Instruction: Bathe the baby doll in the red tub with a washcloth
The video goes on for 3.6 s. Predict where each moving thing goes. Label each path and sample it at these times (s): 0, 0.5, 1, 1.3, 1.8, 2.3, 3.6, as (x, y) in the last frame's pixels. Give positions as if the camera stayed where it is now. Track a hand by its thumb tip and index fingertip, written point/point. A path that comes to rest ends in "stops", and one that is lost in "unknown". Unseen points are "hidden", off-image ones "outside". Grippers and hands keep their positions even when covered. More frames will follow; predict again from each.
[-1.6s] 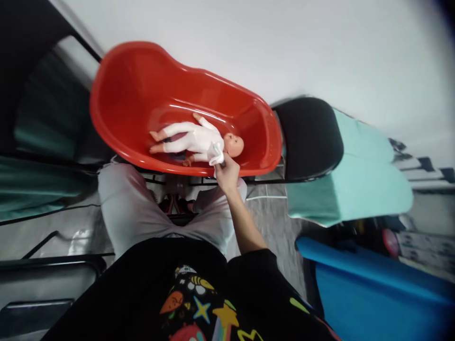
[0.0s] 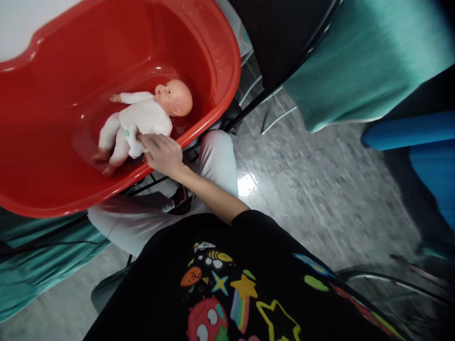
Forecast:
small white washcloth: (134, 140) (137, 139) (146, 141) (148, 137) stops
right hand: (147, 145)/(137, 138) (148, 145)/(141, 136) (148, 145)/(147, 136) (151, 141)/(150, 137) (151, 139)/(154, 134) (153, 140)/(156, 135) (152, 142)/(152, 136)

